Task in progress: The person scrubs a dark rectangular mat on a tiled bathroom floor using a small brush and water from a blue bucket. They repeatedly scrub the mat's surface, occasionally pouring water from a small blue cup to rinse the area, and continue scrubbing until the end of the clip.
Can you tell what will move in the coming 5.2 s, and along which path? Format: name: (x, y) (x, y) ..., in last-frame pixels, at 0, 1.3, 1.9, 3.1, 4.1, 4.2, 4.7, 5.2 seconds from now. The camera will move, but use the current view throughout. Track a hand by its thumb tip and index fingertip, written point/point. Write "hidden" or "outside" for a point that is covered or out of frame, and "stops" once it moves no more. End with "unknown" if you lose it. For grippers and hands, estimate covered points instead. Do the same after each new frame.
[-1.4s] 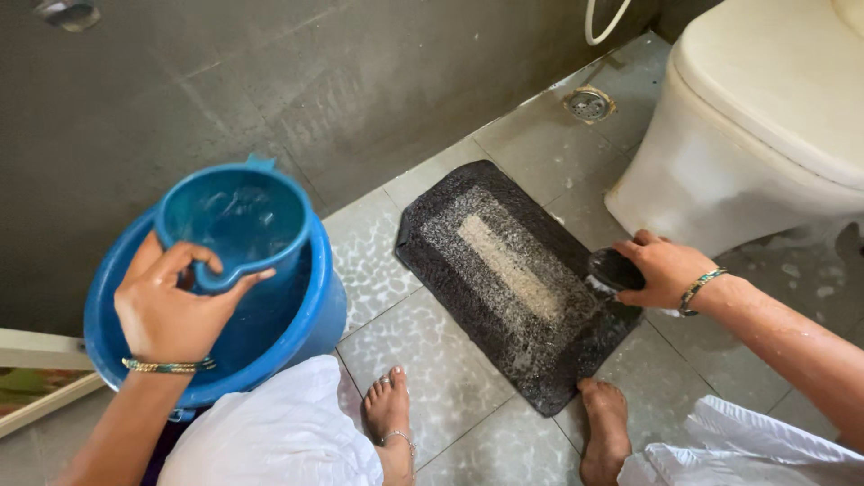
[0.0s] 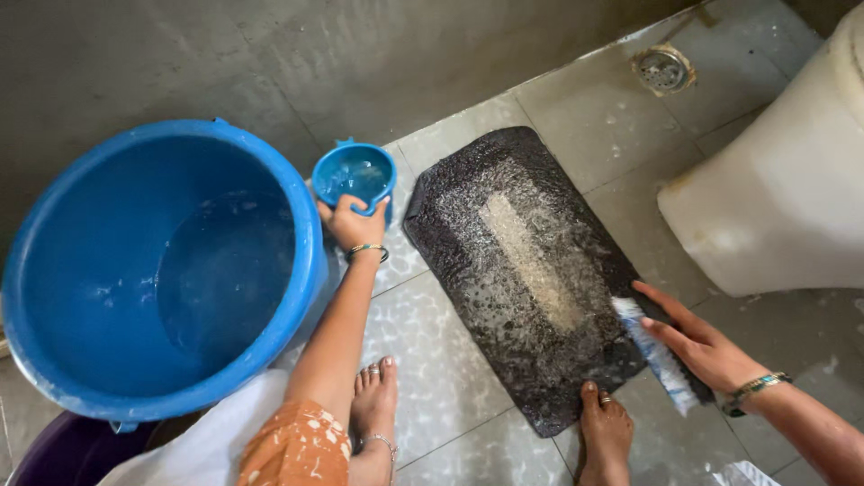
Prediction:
small blue plastic mug: (355, 180) (338, 205) stops
small dark scrub brush: (657, 351) (633, 300) (590, 313) (589, 270) (564, 270) (501, 309) (577, 206) (517, 239)
left hand: (386, 202)/(364, 208) (513, 395)/(488, 310) (511, 393)/(489, 310) (510, 393)/(487, 308) (485, 351)/(454, 293) (472, 339)/(440, 271) (465, 346)/(436, 266) (467, 349)/(437, 268)
right hand: (647, 324)/(638, 286) (611, 314)/(615, 277) (576, 333)/(566, 300) (566, 268)/(577, 269) (557, 285)/(572, 268) (504, 311)/(507, 297) (553, 192)/(566, 205) (503, 252)/(504, 240)

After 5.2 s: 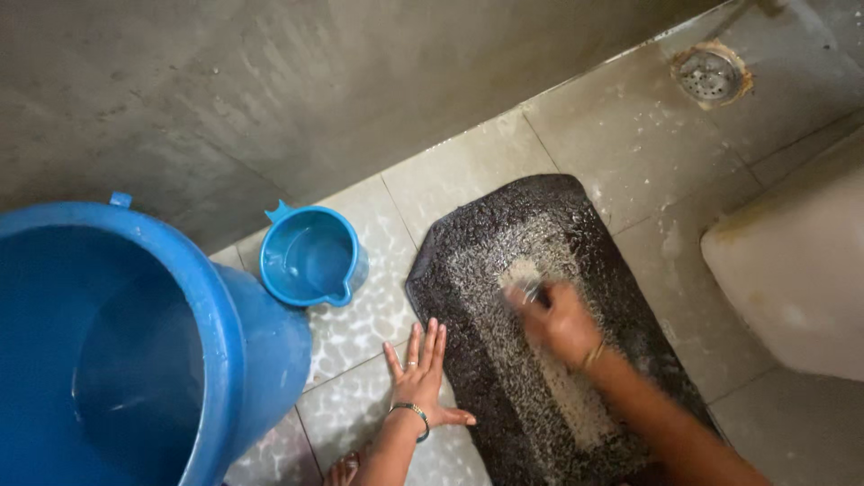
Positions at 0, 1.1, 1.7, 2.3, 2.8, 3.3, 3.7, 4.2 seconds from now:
small dark scrub brush: (535, 297) (518, 212) (435, 236) (461, 260) (562, 186) (615, 168) (533, 281) (639, 215)
left hand: (472, 430)/(438, 327) (474, 427)/(440, 327) (473, 419)/(435, 322) (443, 305)/(412, 255) (453, 322)/(413, 249) stops
right hand: (517, 314)/(519, 295) (497, 235)/(507, 215) (439, 251)/(409, 229) (468, 249)/(468, 238) (524, 193)/(541, 179) (601, 157)/(614, 181) (541, 254)/(537, 269) (605, 218)/(615, 222)

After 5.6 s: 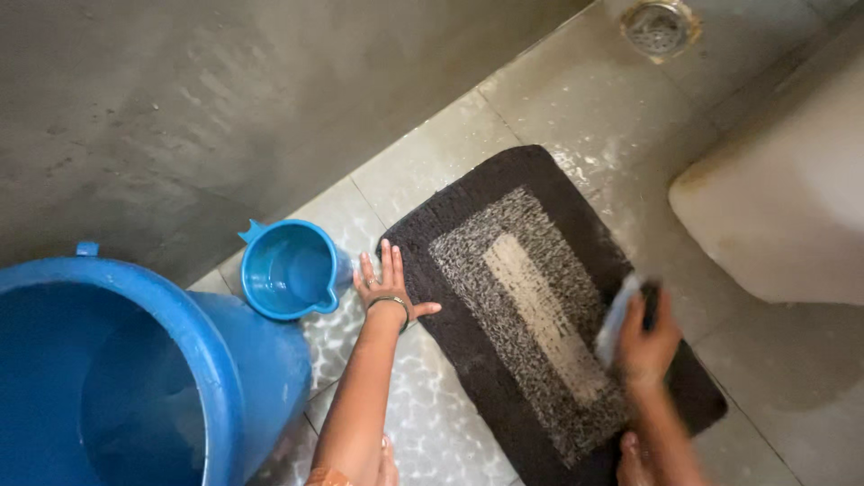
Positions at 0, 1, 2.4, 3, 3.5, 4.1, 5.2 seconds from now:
small blue plastic mug: (293, 270) (293, 270) (257, 306) (367, 324) (302, 293) (280, 304) (280, 304)
small dark scrub brush: (632, 316) (637, 313) (565, 392) (479, 315) (491, 394) (500, 377) (391, 365)
left hand: (438, 313)/(392, 249) (473, 437)/(454, 384) (277, 311)/(307, 305) (382, 352)/(306, 325) (321, 318)/(294, 309) (546, 393)/(529, 340) (427, 358)/(405, 326)
right hand: (627, 300)/(652, 287) (633, 337)/(632, 284) (584, 437)/(553, 348) (467, 341)/(482, 298) (506, 425)/(476, 367) (545, 421)/(570, 350) (546, 418)/(568, 351)

